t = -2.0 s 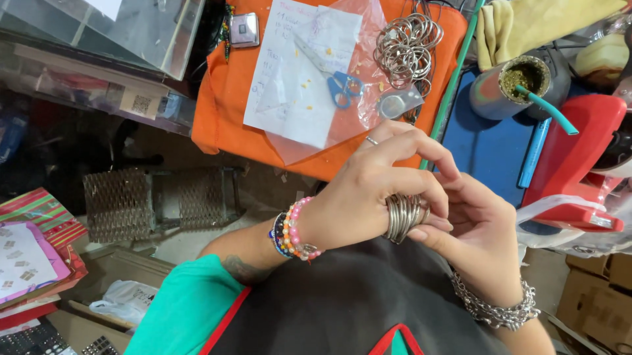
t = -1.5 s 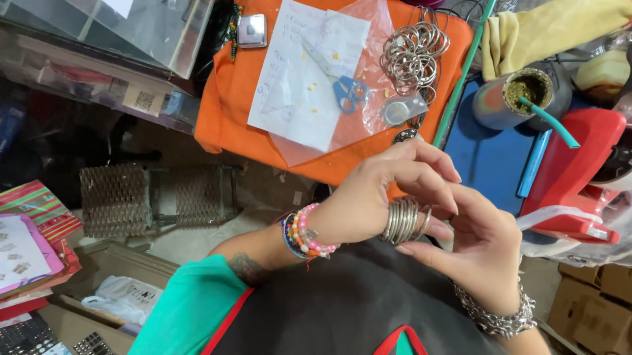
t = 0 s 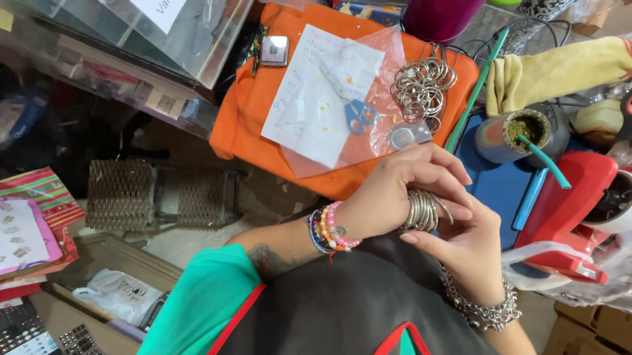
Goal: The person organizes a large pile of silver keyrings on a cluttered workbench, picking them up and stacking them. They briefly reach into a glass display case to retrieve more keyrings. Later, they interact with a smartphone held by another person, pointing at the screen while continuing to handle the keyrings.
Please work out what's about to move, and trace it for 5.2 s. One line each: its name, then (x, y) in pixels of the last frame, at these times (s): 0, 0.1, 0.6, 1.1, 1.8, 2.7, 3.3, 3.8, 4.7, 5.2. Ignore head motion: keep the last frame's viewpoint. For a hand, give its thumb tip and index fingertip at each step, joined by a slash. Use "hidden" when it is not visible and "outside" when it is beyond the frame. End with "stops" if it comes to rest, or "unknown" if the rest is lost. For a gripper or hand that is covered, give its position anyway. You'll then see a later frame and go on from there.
small bunch of silver keyrings: (423, 211) (426, 212) (425, 221) (422, 215) (401, 202) (411, 190) (433, 210) (447, 221) (473, 211) (437, 202)
left hand: (464, 214)/(467, 203) (469, 217)/(469, 210) (448, 203)/(450, 205) (426, 203)/(442, 196) (421, 186)/(435, 179) (423, 177)/(436, 167) (444, 214)/(444, 184) (465, 227)/(464, 196) (432, 208)/(445, 196) (411, 213)/(398, 230)
right hand: (406, 234)/(426, 193) (409, 236)/(429, 186) (414, 238)/(433, 190) (402, 224)/(415, 188) (431, 193)/(427, 210) (443, 191)/(441, 189) (451, 202)/(451, 203) (468, 225)/(450, 217) (459, 219)/(454, 212) (432, 212)/(430, 215)

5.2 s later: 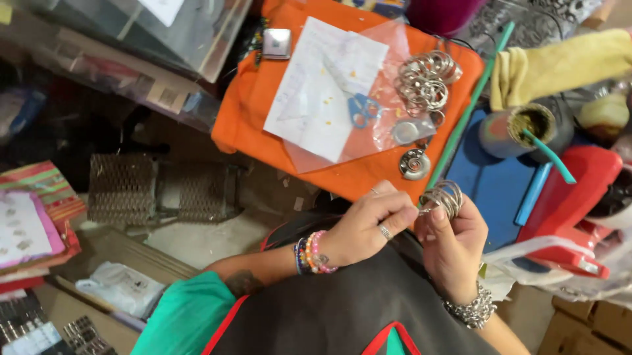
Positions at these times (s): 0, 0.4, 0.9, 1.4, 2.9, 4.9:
small bunch of silver keyrings: (441, 199) (378, 192) (320, 223) (241, 228) (66, 210) hidden
left hand: (416, 211)/(402, 227) (354, 206)/(342, 231) (288, 237)/(282, 260) (204, 232)/(203, 254) (66, 222)/(61, 239) (19, 37)/outside
right hand: (436, 209)/(434, 212) (386, 200)/(389, 215) (326, 232)/(322, 226) (258, 248)/(250, 227) (79, 206)/(72, 201) unknown

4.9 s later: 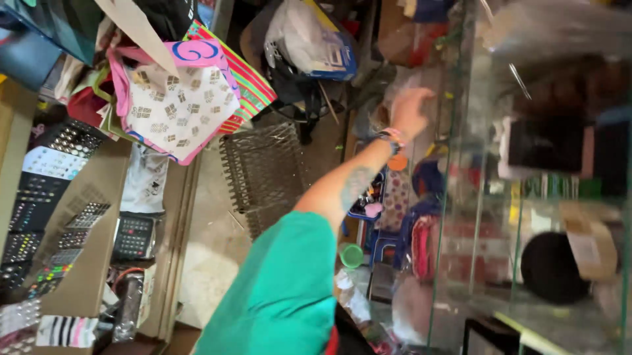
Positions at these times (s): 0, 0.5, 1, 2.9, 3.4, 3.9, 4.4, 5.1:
large bunch of silver keyrings: hidden hidden hidden hidden hidden (449, 27) (411, 33) (423, 168)
clear compartment drawer: hidden (456, 70) (426, 55) (429, 44) stops
left hand: (422, 108)/(432, 93) (450, 109)/(458, 98) (387, 91)/(401, 81) (437, 61)/(440, 65) (445, 58)/(442, 53) (454, 29)/(434, 26) (414, 61)/(413, 39) (424, 163)/(426, 154)

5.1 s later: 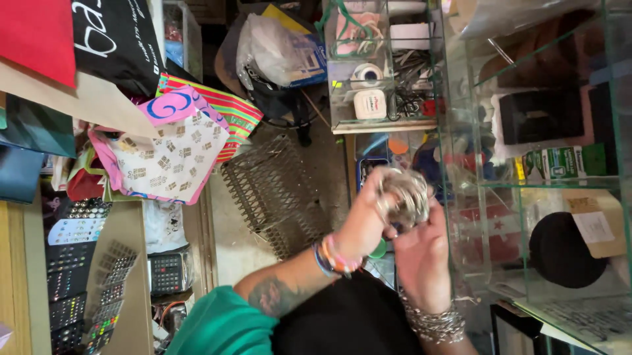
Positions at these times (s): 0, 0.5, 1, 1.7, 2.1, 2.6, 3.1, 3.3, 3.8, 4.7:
large bunch of silver keyrings: (403, 197) (399, 227) (396, 252) (409, 267) (408, 266) (404, 268) (420, 284) (419, 305) outside outside
single silver keyring: hidden hidden hidden hidden hidden hidden (402, 253) (403, 271) (409, 350) hidden
left hand: (402, 193)/(404, 181) (404, 240)/(401, 207) (396, 146)/(404, 153) (428, 89)/(428, 83) (419, 68)/(415, 71) (435, 61)/(431, 54) (369, 201)/(373, 204) (391, 239)/(394, 253) (404, 323)/(413, 306) (418, 341)/outside
right hand: (442, 240)/(418, 189) (416, 223)/(389, 197) (412, 240)/(386, 223) (428, 261)/(402, 243) (424, 261)/(399, 240) (418, 261)/(394, 240) (436, 279)/(398, 241) (435, 301)/(393, 252) outside/(397, 325) outside/(401, 346)

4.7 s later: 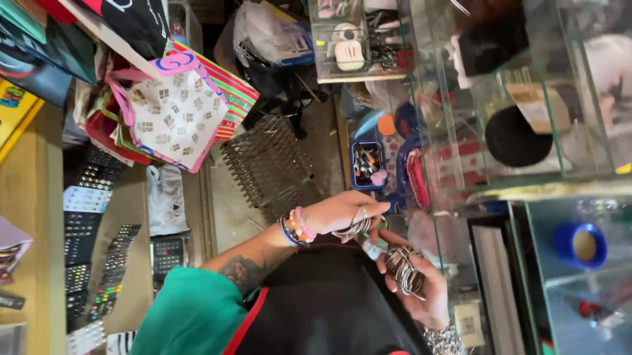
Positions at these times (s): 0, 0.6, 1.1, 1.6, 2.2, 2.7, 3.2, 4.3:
small bunch of silver keyrings: (354, 225) (374, 87) (386, 10) (386, 10) (386, 10) (386, 10) (386, 10) hidden
large bunch of silver keyrings: (405, 269) (405, 243) (416, 242) (414, 247) (415, 234) (415, 222) (417, 224) outside
single silver keyring: hidden hidden hidden hidden hidden hidden (399, 193) outside
left hand: (389, 204)/(370, 229) (377, 13)/(377, 22) outside outside outside outside unknown
right hand: (412, 256)/(380, 234) (414, 233)/(386, 223) (400, 216)/(407, 211) (418, 222)/(409, 219) unknown

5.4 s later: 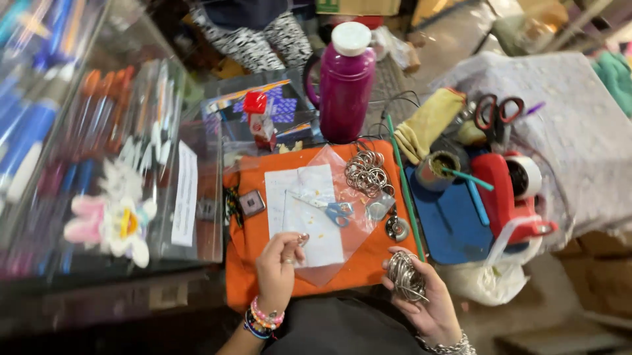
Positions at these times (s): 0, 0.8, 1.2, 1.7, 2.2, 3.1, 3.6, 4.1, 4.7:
large bunch of silver keyrings: (406, 276) (414, 252) (401, 244) (393, 234) (423, 238) (429, 246) (430, 251) (436, 257) (465, 231)
single silver keyring: (300, 240) (308, 215) (312, 205) stops
left hand: (294, 241)/(305, 244) (327, 230)/(326, 227) (329, 220)/(318, 211) (394, 260)/(375, 218) (424, 249)/(410, 205) (449, 251)/(435, 219) (415, 251)/(442, 233) (417, 253)/(441, 240) (439, 217)/(438, 216)
right hand: (412, 260)/(391, 250) (410, 234)/(392, 242) (410, 226)/(384, 232) (416, 230)/(388, 209) (435, 271)/(424, 207) (462, 254)/(447, 232) (464, 251)/(454, 237) (456, 251)/(452, 247) (481, 223)/(484, 225)

